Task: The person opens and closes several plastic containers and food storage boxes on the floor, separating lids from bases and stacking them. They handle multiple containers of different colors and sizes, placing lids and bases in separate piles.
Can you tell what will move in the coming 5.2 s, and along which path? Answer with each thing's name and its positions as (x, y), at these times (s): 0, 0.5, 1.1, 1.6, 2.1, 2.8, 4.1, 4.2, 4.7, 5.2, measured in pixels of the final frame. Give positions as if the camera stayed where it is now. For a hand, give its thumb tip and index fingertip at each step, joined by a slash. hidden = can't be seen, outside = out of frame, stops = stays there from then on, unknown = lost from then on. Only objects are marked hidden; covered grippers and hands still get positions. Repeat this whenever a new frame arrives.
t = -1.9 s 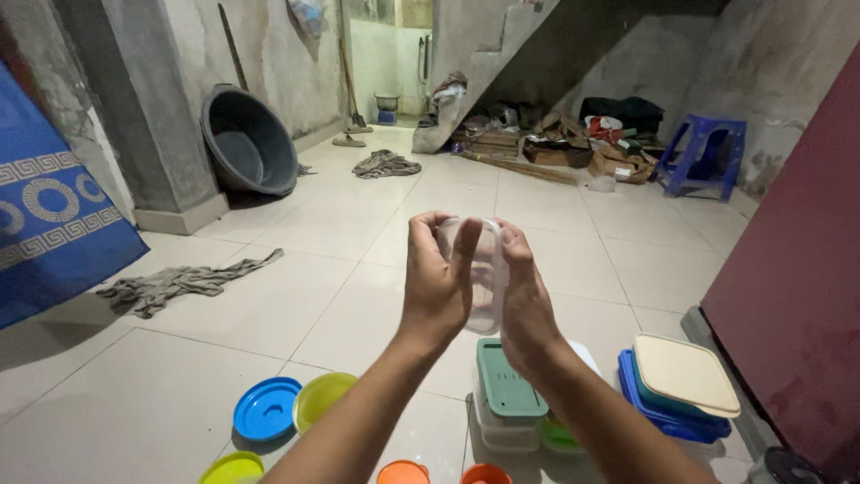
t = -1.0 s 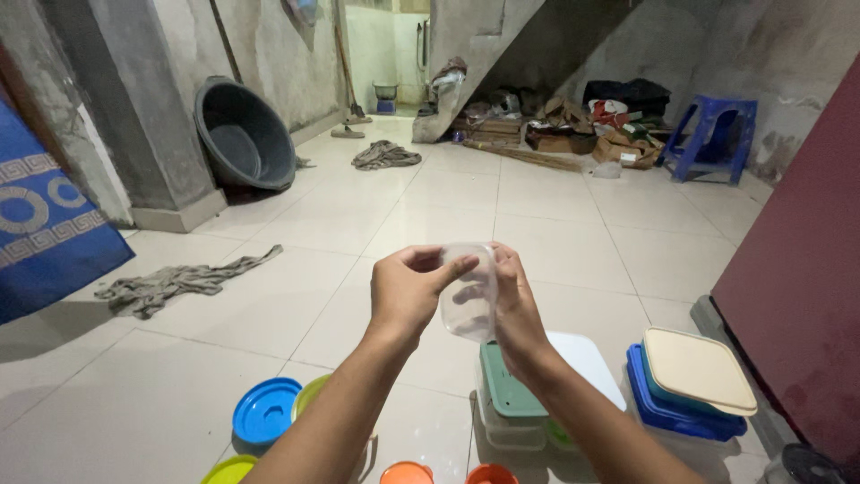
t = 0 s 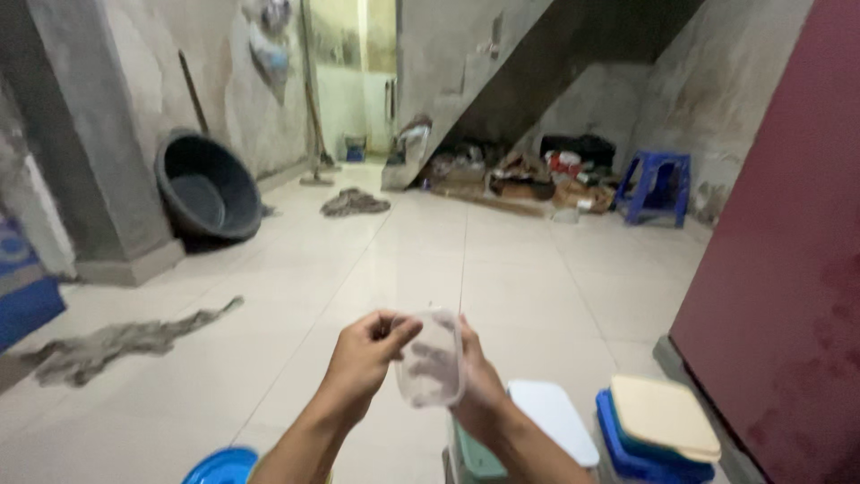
small clear plastic container: (433, 359) (435, 362) (469, 341) outside outside outside hidden hidden hidden hidden
small clear plastic lid: (429, 358) (430, 355) (394, 312) outside outside outside hidden hidden hidden hidden
dark green lid with latch flaps: (477, 454) (477, 454) (477, 454) (477, 454) (477, 454) (477, 454) (445, 339) (448, 337) (470, 346) (455, 352)
light green divided lunch box: hidden hidden (481, 465) (481, 465) (481, 465) (481, 465) (445, 350) (448, 347) (470, 355) (455, 362)
left hand: (420, 323)/(419, 328) (412, 314)/(399, 314) (354, 293)/(364, 295) outside outside outside (380, 294)/(380, 322) (378, 300)/(375, 331) (401, 311)/(402, 335) (412, 359)/(395, 337)
right hand: (464, 319)/(431, 319) (463, 331)/(430, 333) (508, 312)/(483, 290) outside outside outside (502, 344)/(507, 336) (506, 324)/(515, 322) (527, 312)/(534, 329) (511, 322)/(512, 337)

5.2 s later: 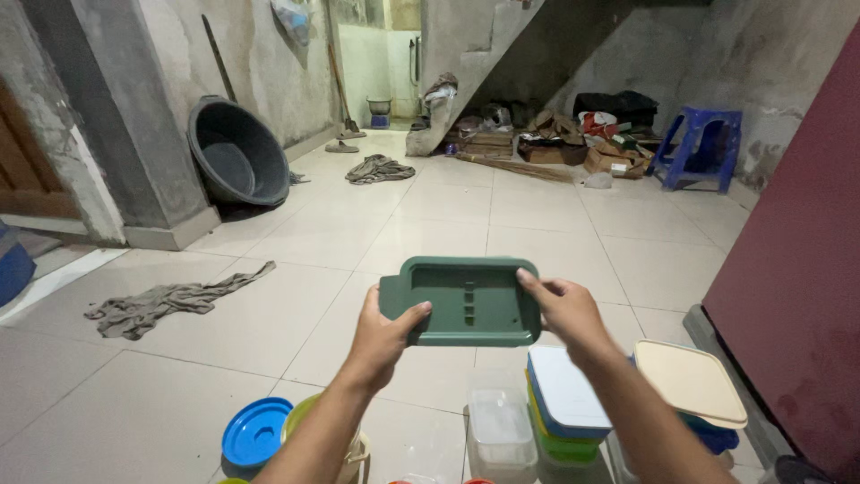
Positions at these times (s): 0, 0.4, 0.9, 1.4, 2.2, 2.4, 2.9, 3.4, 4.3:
dark green lid with latch flaps: (469, 301) (451, 326) (466, 342) (435, 284) (437, 295) (456, 315) (480, 293) (539, 281) (451, 379)
light green divided lunch box: (469, 309) (451, 332) (464, 348) (434, 292) (436, 303) (448, 324) (394, 310) (411, 323) (439, 449)
left hand: (427, 307)/(412, 287) (416, 325)/(406, 297) (433, 324)/(426, 296) (397, 287)/(388, 287) (396, 293)/(387, 274) (351, 285)/(416, 294) (361, 300)/(408, 299) (384, 320)/(416, 315) (429, 427)/(433, 427)
right hand: (526, 275)/(527, 291) (497, 314)/(519, 304) (446, 295)/(470, 298) (490, 282)/(526, 283) (484, 292)/(499, 282) (492, 284)/(500, 273) (521, 250)/(529, 229) (567, 244)/(569, 231) (462, 343)/(454, 322)

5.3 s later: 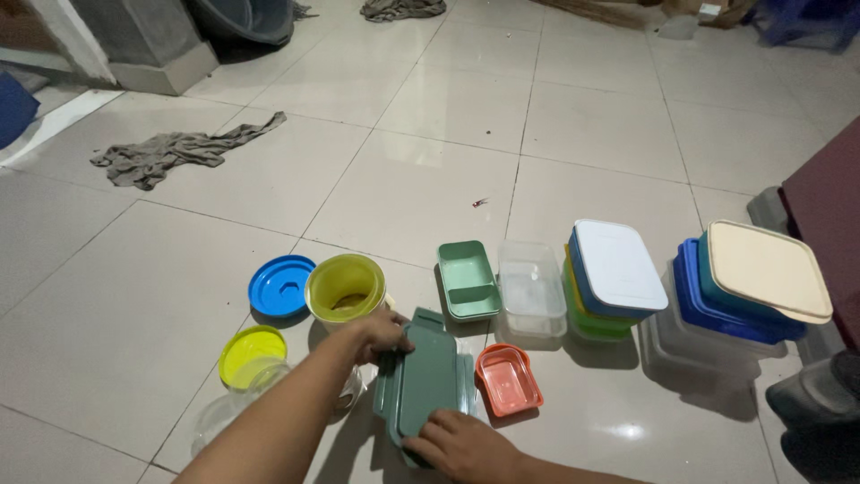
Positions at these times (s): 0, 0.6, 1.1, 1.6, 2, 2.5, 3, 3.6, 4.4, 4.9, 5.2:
dark green lid with latch flaps: (425, 387) (438, 384) (423, 391) (440, 378) stops
clear rectangular container: (531, 289) (531, 289) (531, 289) (531, 289) (531, 289) (534, 270) (531, 272) (554, 156) (513, 233) (499, 234) (463, 212)
clear rectangular lid: (532, 280) (532, 280) (532, 280) (532, 280) (532, 280) (535, 264) (532, 266) (552, 151) (520, 234) (507, 234) (508, 248)
left hand: (410, 343)/(409, 331) (416, 349)/(415, 328) (445, 318)/(431, 315) (495, 192)/(495, 189) (502, 237)/(497, 245) (529, 278)/(511, 272) (504, 284)/(490, 278) (492, 149)/(498, 155) (497, 166)/(522, 190) (492, 175)/(515, 194) (437, 163)/(469, 175)
right hand: (433, 460)/(404, 437) (437, 457)/(422, 440) (426, 408)/(431, 366) (486, 263)/(521, 204) (484, 319)/(492, 278) (522, 324)/(528, 290) (511, 318)/(521, 291) (589, 75)/(595, 72) (546, 165)/(549, 126) (537, 180)/(548, 136) (551, 179)/(561, 156)

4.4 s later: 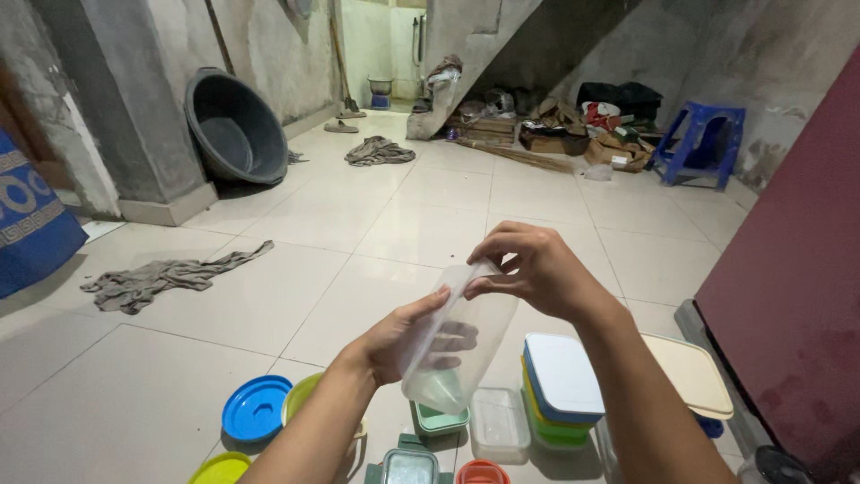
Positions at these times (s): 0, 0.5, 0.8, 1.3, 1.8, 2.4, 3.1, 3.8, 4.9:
clear rectangular container: (454, 336) (445, 338) (420, 322) (373, 295) (391, 296) (430, 307) (442, 368) stops
clear rectangular lid: (462, 337) (454, 337) (452, 349) (470, 244) (401, 450) (412, 471) stops
clear rectangular container: (500, 425) (500, 425) (500, 425) (500, 425) (500, 425) (500, 425) (500, 425) (488, 369) (491, 361)
clear rectangular lid: (500, 418) (500, 418) (500, 418) (500, 418) (500, 418) (500, 418) (500, 418) (492, 371) (494, 363)
left hand: (441, 287)/(466, 303) (440, 293)/(461, 306) (399, 285)/(426, 292) (322, 274)/(369, 280) (379, 290)/(385, 291) (417, 300)/(406, 298) (424, 372)/(421, 374) (425, 383)/(411, 377) (440, 367)/(423, 351)
right hand: (472, 287)/(471, 261) (470, 297)/(474, 267) (478, 296)/(484, 280) (496, 272)/(508, 269) (408, 468)/(401, 460) (489, 352)/(466, 353) (474, 381)/(466, 392) (483, 392)/(491, 387) (475, 407)/(501, 379)

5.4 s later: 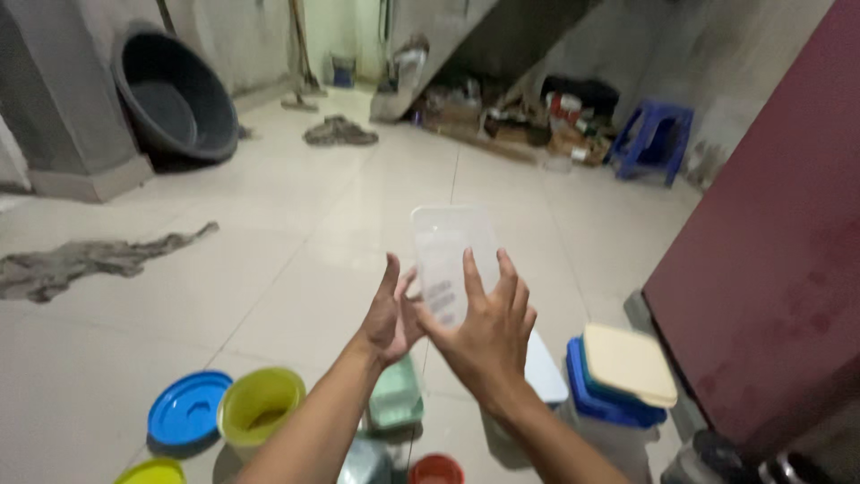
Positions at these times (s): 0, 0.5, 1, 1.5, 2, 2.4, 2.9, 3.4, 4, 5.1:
clear rectangular container: (457, 265) (454, 295) (401, 294) (393, 273) (446, 258) (472, 244) (490, 253) (417, 313) (401, 360) (418, 378)
clear rectangular lid: (457, 261) (458, 289) (466, 285) (477, 199) (440, 248) (444, 233) (394, 362) outside (371, 478) (371, 478)
white rectangular lid: (544, 370) (544, 370) (544, 370) (544, 370) (544, 370) (544, 370) (544, 370) (544, 370) (544, 370) (539, 348)
left hand: (391, 254)/(438, 262) (380, 243)/(455, 243) (355, 252)/(398, 267) (354, 245)/(387, 250) (368, 215)/(408, 208) (403, 220)/(417, 212) (370, 339)/(376, 334) (359, 480)/(335, 435) (377, 331)/(365, 314) (516, 376)/(502, 383)
right hand: (416, 312)/(470, 257) (477, 227)/(482, 224) (499, 207)/(492, 202) (509, 234)/(518, 232) (485, 288)/(492, 289) (500, 275)/(500, 255) (517, 277)/(510, 270) (448, 334)/(450, 333) (431, 371)/(441, 350) (523, 361)/(552, 352)

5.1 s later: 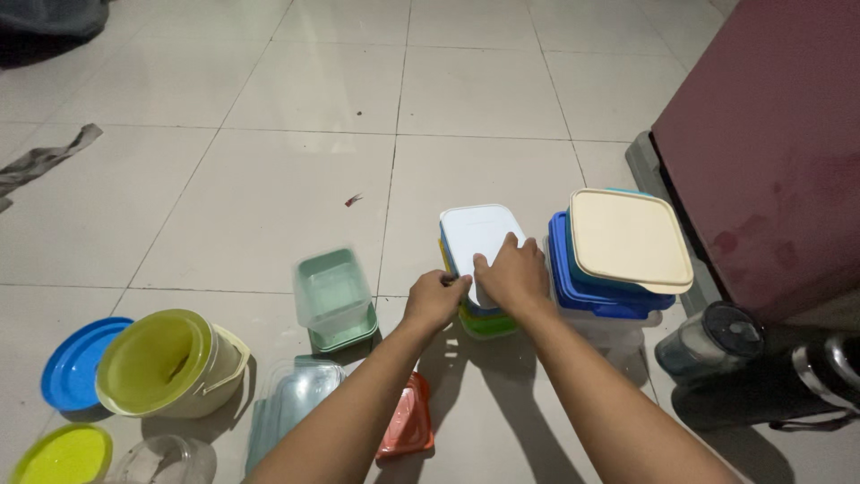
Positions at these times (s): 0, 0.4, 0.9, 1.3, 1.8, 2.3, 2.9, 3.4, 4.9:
small clear plastic container: (395, 416) (395, 416) (395, 416) (383, 347) (370, 267) (340, 294) hidden hidden hidden
orange sandwich box base: (407, 419) (407, 419) (407, 419) (416, 418) (371, 268) (342, 295) (288, 322) stops
white rectangular lid: (484, 249) (476, 246) (506, 225) (493, 267) (479, 270) (471, 278) (491, 209) (574, 254) (539, 379)
blue divided lunch box: (477, 289) (478, 280) (498, 285) (496, 315) (481, 321) (478, 329) (489, 233) (555, 278) (601, 248)
left hand: (468, 277)/(454, 284) (445, 273)/(445, 272) (429, 400)/(435, 341) (405, 462)/(422, 358) (374, 313)/(363, 229) (351, 317)/(349, 265) (424, 154)/(432, 155) (491, 93)/(470, 69) (405, 281)/(396, 261)
right hand: (476, 259)/(512, 243) (483, 242)/(521, 210) (534, 221)/(532, 223) (525, 250)/(538, 251) (516, 264)/(527, 262) (514, 272)/(522, 269) (558, 216)/(557, 205) (604, 221)/(629, 151) (664, 232)/(638, 239)

